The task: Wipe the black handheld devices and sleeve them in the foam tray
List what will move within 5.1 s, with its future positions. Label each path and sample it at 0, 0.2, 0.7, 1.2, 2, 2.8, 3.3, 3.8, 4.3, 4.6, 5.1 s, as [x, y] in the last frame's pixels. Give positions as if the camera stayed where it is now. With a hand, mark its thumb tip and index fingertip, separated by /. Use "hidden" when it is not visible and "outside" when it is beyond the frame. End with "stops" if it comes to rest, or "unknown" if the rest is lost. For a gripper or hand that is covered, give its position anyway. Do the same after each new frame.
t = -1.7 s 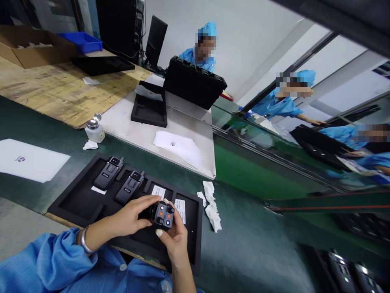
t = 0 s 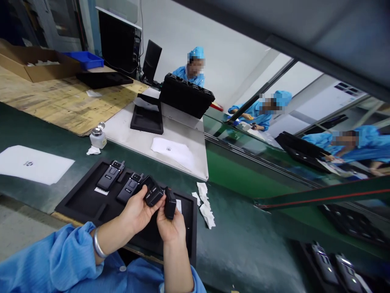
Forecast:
black handheld device: [110, 176] [110, 176] [110, 176] [110, 176] [110, 180] [129, 194] [127, 203] [129, 202] [125, 187] [119, 192] [119, 198]
black handheld device: [130, 187] [130, 187] [130, 187] [130, 187] [135, 190] [137, 195] [135, 202] [137, 201] [141, 193] [138, 198] [136, 202]
black handheld device: [152, 192] [155, 189] [161, 187] [160, 197] stops
black handheld device: [170, 203] [172, 202] [191, 200] [181, 204] [180, 208] stops
left hand: [147, 186]/[154, 186] [150, 184]/[157, 185] [164, 195]/[162, 179] [122, 181]/[125, 172] [110, 181]/[110, 171] [127, 195]/[132, 186] [124, 211]/[129, 188] [122, 209]/[129, 187] [121, 195]/[123, 179] [114, 189]/[123, 184] [116, 194]/[125, 190]
right hand: [168, 198]/[168, 194] [172, 198]/[169, 195] [190, 204]/[196, 196] [178, 201]/[189, 194] [129, 189]/[146, 173] [140, 192]/[140, 183] [129, 213]/[138, 189] [129, 212]/[137, 189] [137, 199]/[142, 187] [144, 192]/[144, 186] [142, 194]/[142, 188]

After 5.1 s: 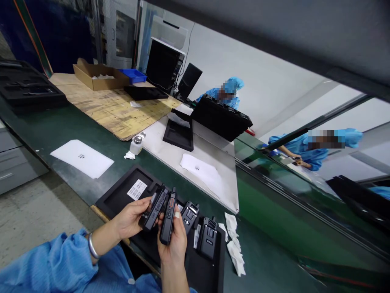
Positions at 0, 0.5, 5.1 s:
black handheld device: [155, 208] [143, 167] [144, 178]
black handheld device: [168, 217] [174, 193] [165, 197]
left hand: [153, 204]/[160, 201] [139, 175]/[138, 164] [178, 244]/[174, 250]
right hand: [176, 211]/[173, 203] [169, 204]/[178, 189] [239, 220]/[234, 221]

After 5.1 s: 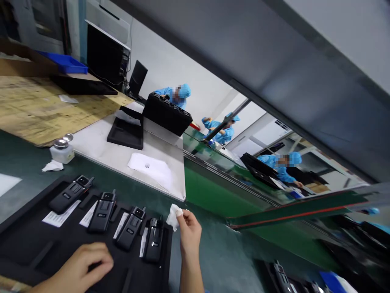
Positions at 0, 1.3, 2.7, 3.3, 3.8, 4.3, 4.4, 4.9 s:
white wiping cloth: [174, 216] [125, 265] [102, 279] [108, 264] [114, 264] [105, 271] [108, 259] [95, 253]
left hand: [113, 265]/[111, 275] [111, 246]/[119, 234] [116, 237]/[112, 241] [92, 284]/[118, 230] [95, 268]/[108, 252] [94, 262]/[88, 259] [95, 261]/[92, 261] [94, 247]/[92, 243]
right hand: [178, 211]/[176, 212] [136, 252]/[137, 248] [111, 292]/[122, 243] [122, 272]/[137, 238] [125, 277]/[130, 259] [116, 264]/[121, 264] [112, 258]/[117, 252] [101, 247]/[105, 239]

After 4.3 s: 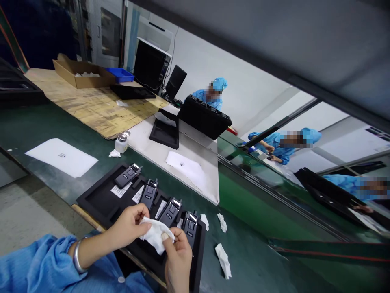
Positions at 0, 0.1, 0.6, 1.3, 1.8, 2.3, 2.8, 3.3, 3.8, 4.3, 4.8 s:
white wiping cloth: [157, 234] [159, 227] [148, 220] [135, 160] [124, 139] [128, 140] [134, 167] [138, 172] [131, 166] [138, 171] [148, 183]
left hand: [151, 225]/[146, 222] [150, 224]/[149, 223] [150, 214]/[146, 213] [118, 207]/[126, 191] [123, 203]/[130, 189] [119, 210]/[127, 185] [125, 209]/[129, 186] [122, 208]/[129, 187] [123, 206]/[128, 186] [123, 205]/[128, 185] [143, 237]/[153, 209]
right hand: [165, 232]/[167, 235] [162, 227]/[163, 225] [152, 217]/[152, 213] [137, 160]/[136, 158] [123, 137]/[121, 139] [133, 143]/[130, 142] [139, 167]/[133, 168] [141, 167]/[134, 168] [140, 168]/[134, 170] [143, 170]/[136, 172] [157, 183]/[150, 183]

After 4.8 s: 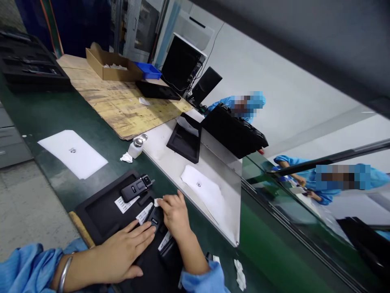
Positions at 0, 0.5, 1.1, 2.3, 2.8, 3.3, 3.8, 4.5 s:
white wiping cloth: [157, 202] [168, 211] [195, 223] [196, 247] [209, 261] [217, 274] [206, 289] [186, 267]
left hand: [140, 273]/[159, 239] [141, 267]/[160, 237] [141, 263]/[160, 238] [153, 283]/[184, 275] outside outside outside outside/[174, 284]
right hand: [168, 205]/[160, 203] [171, 206]/[162, 206] [205, 226]/[192, 222] [196, 239]/[187, 237] [218, 265]/[207, 260] [218, 267]/[207, 263] outside/[199, 282] [191, 271]/[182, 258]

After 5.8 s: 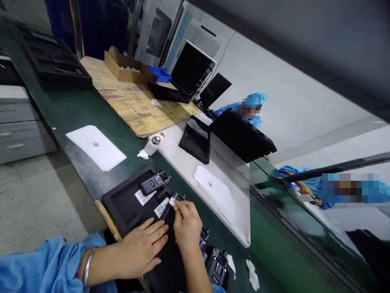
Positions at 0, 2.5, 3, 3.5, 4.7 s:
black handheld device: [154, 182] [154, 182] [154, 182] [154, 182] [147, 192]
white wiping cloth: [172, 202] [216, 229] [216, 229] [216, 229] hidden
left hand: [159, 255]/[167, 232] [137, 214]/[142, 206] [139, 213]/[141, 204] [141, 196]/[143, 187] [148, 202]/[147, 170]

